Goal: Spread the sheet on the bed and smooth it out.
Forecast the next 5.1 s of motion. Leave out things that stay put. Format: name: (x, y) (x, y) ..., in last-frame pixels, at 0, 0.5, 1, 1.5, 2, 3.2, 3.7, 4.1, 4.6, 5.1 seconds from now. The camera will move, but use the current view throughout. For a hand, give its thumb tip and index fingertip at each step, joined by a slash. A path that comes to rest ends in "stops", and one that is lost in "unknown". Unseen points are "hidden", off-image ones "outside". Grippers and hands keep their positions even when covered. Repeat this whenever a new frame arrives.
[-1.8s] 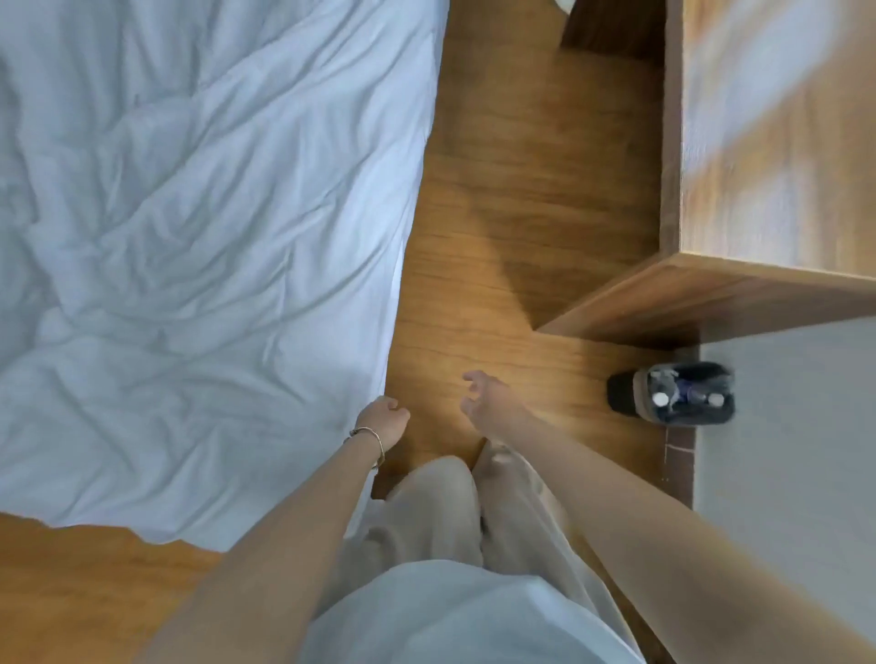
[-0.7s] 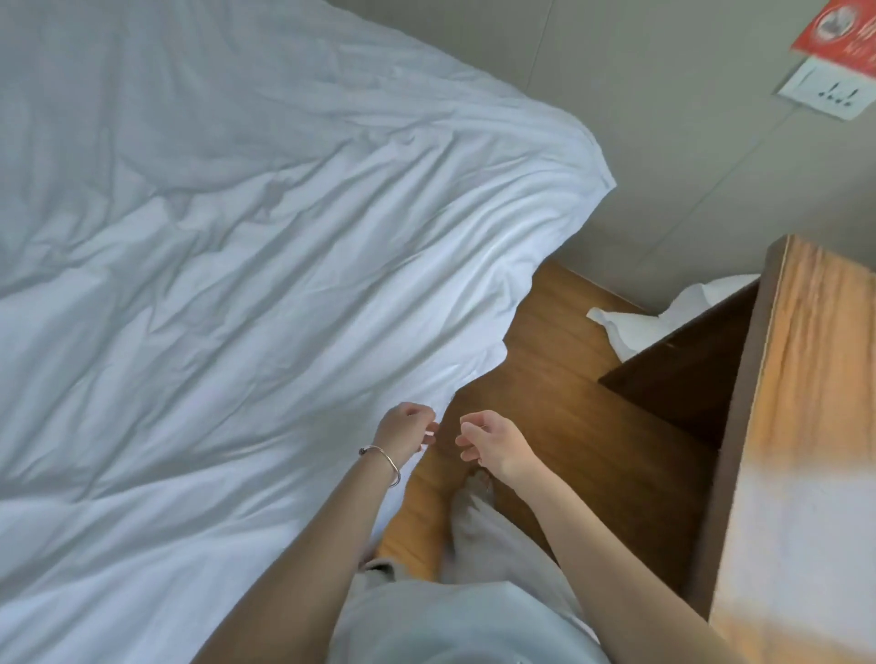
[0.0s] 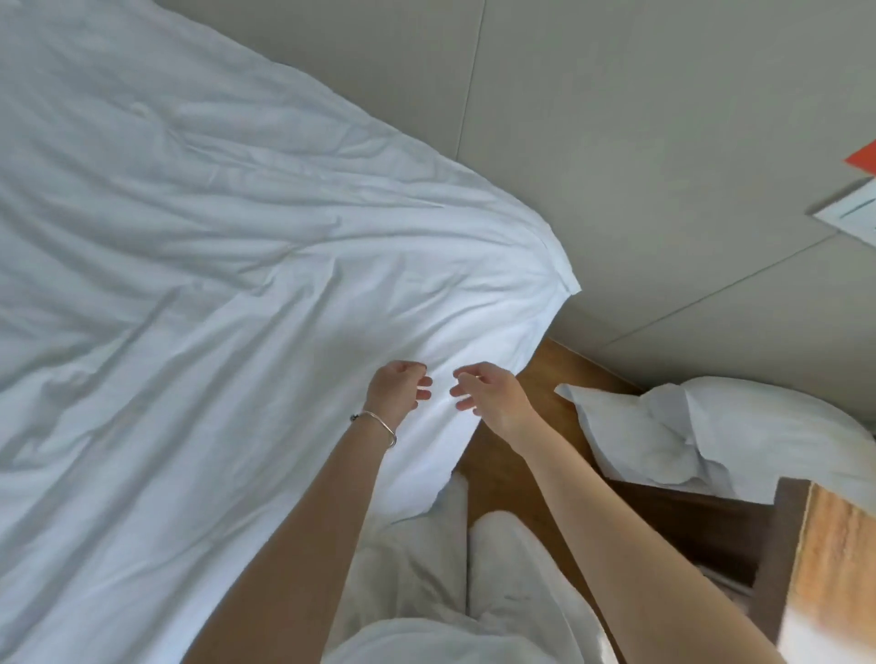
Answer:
white bed sheet: (199, 315) (199, 315) (389, 247) (424, 251) (427, 257) (427, 258) (413, 257) (313, 241) (240, 208) (237, 176)
left hand: (421, 368)/(427, 370) (417, 209)/(423, 196) (433, 174)/(431, 181) (469, 164)/(468, 172) (453, 170)/(443, 175) (469, 162)/(452, 164) (454, 156)/(443, 144) (342, 163)/(342, 143) (293, 145)/(287, 132) (276, 116)/(260, 95)
right hand: (462, 376)/(456, 379) (451, 221)/(454, 205) (500, 212)/(501, 219) (578, 270)/(569, 266) (587, 267)/(579, 261) (585, 274)/(579, 276) (551, 236)/(560, 218) (389, 171)/(386, 153) (323, 140)/(330, 138) (315, 105)/(319, 111)

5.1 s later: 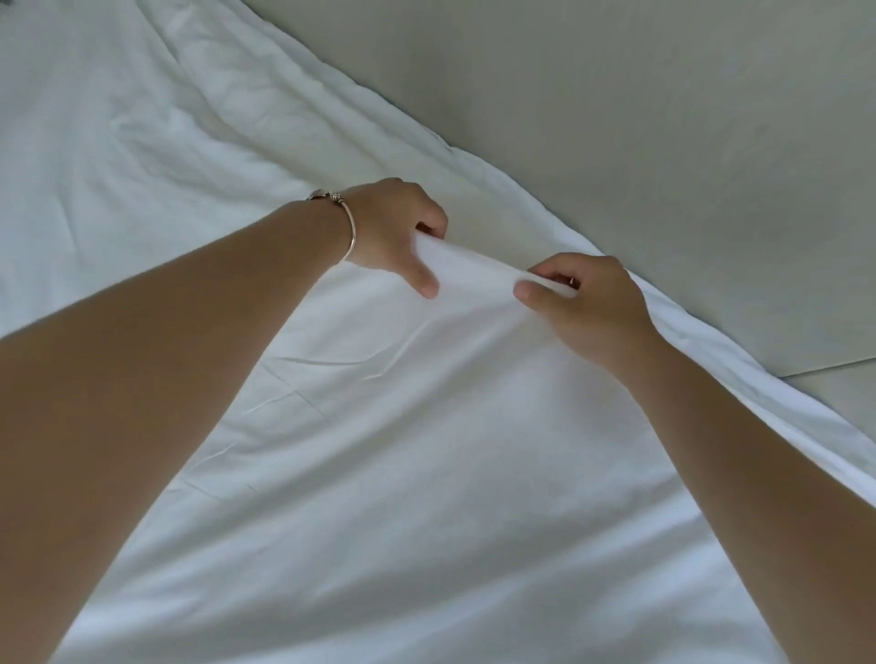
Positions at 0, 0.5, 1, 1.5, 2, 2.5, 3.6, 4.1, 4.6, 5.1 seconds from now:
white bed sheet: (356, 397) (394, 356) (414, 354) (414, 338) (345, 432) (345, 432) (169, 165) (267, 201) (306, 263) (346, 508)
left hand: (439, 292)/(419, 256) (456, 205)/(417, 207) (497, 185)/(483, 183) (611, 307)/(597, 257) (536, 382)/(485, 319) (477, 385)/(399, 323) (270, 114)/(290, 89) (276, 25)/(279, 23) (341, 102)/(346, 78) (290, 101)/(283, 83)
right hand: (516, 279)/(522, 290) (558, 283)/(567, 301) (599, 280)/(602, 295) (696, 350)/(716, 368) (617, 392)/(619, 342) (448, 355)/(447, 273) (308, 110)/(321, 105) (364, 97)/(373, 104) (415, 171)/(431, 183) (297, 141)/(321, 115)

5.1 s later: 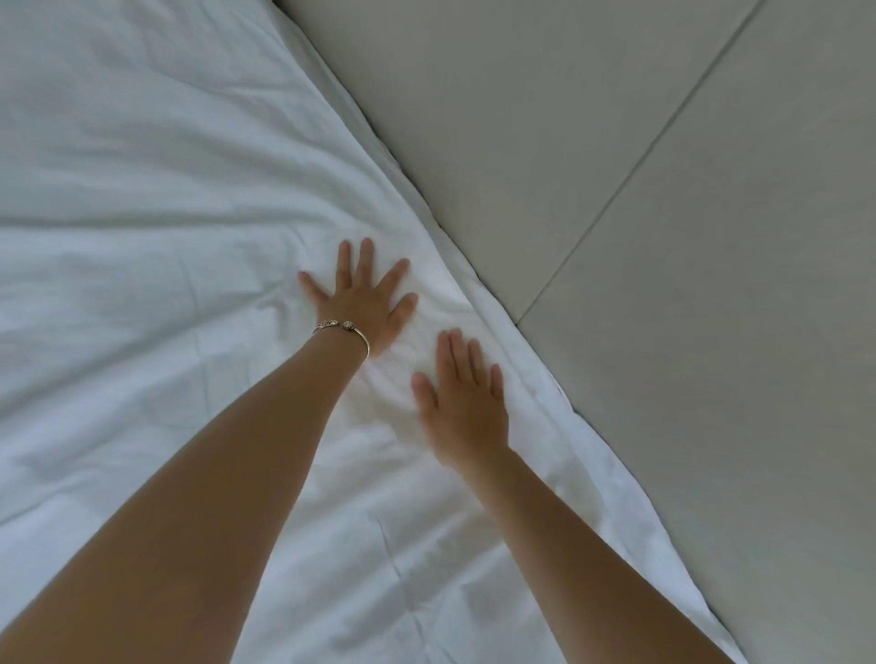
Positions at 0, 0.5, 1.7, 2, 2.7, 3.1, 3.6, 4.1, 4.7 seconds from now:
white bed sheet: (239, 342) (239, 342) (239, 342) (239, 342) (239, 342) (239, 342) (239, 342) outside outside
left hand: (412, 293)/(404, 258) (351, 188)/(327, 149) (556, 511)/(515, 444) outside/(624, 646) outside outside outside outside outside
right hand: (421, 370)/(448, 330) (342, 235)/(356, 198) (559, 562)/(551, 497) outside outside outside outside outside outside

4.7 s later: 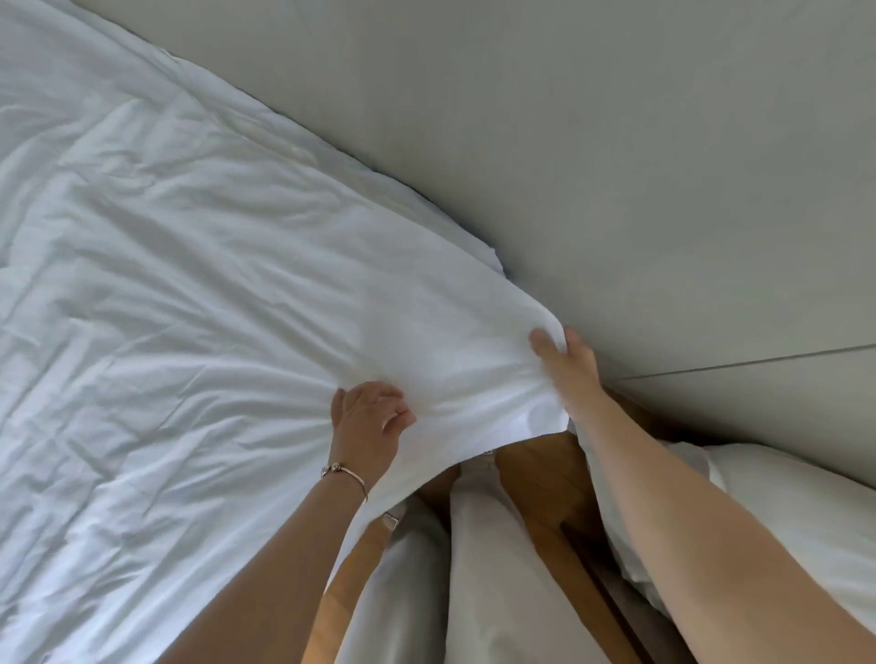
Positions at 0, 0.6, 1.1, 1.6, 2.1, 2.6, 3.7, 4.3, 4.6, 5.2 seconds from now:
white bed sheet: (219, 322) (200, 354) (98, 476) (40, 640) outside outside (20, 658) outside outside outside
left hand: (407, 410)/(407, 420) (427, 418)/(435, 405) (249, 653)/(242, 621) outside outside outside outside outside outside outside
right hand: (533, 331)/(541, 337) (550, 359)/(577, 342) (280, 601)/(282, 590) outside outside outside outside outside outside outside

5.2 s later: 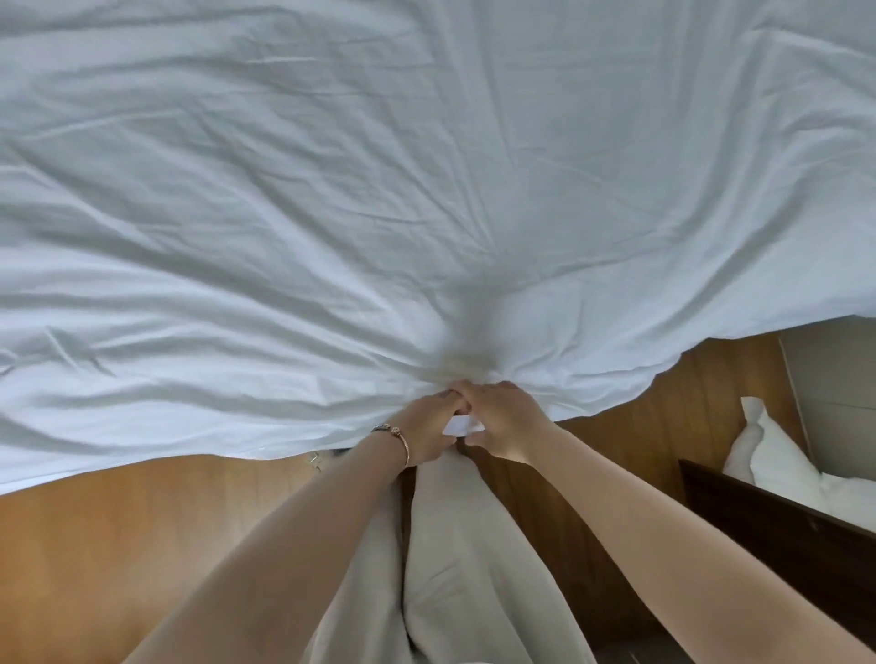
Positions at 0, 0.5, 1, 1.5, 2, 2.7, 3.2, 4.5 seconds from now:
white bed sheet: (411, 212) (295, 238) (181, 254) (150, 246) (309, 207) (309, 207) outside outside
left hand: (451, 434)/(463, 412) (274, 441)/(283, 436) (163, 467)/(178, 456) (132, 514)/(144, 485) (6, 534)/(39, 490) outside outside outside
right hand: (465, 435)/(451, 391) (455, 436)/(450, 434) (225, 464)/(219, 419) (268, 452)/(240, 436) (197, 492)/(211, 452) outside outside outside

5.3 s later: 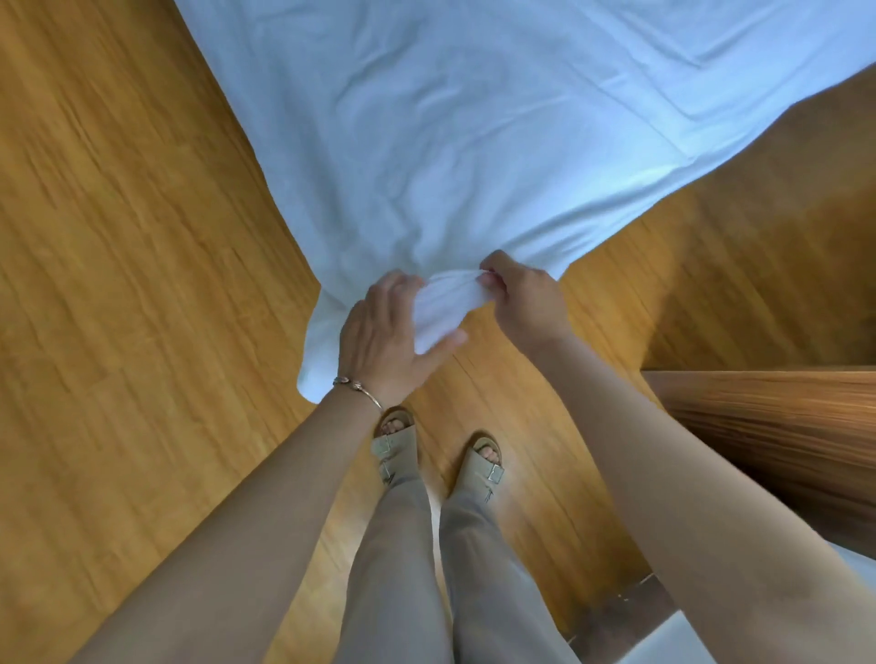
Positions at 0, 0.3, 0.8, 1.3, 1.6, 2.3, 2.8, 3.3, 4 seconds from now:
white bed sheet: (493, 123) (500, 126) (503, 127) (511, 120) (514, 128) (536, 17) outside outside outside
left hand: (450, 325)/(417, 282) (452, 322)/(467, 289) (476, 309)/(462, 284) (453, 352)/(462, 344) (466, 305)/(454, 307) (443, 336)/(428, 351) (507, 163)/(506, 113) (628, 35)/(629, 5) outside
right hand: (490, 273)/(489, 277) (517, 235)/(513, 250) (519, 228)/(513, 244) (502, 337)/(490, 303) (489, 315)/(490, 309) (523, 319)/(510, 295) (574, 151)/(548, 109) (681, 31)/(648, 8) outside

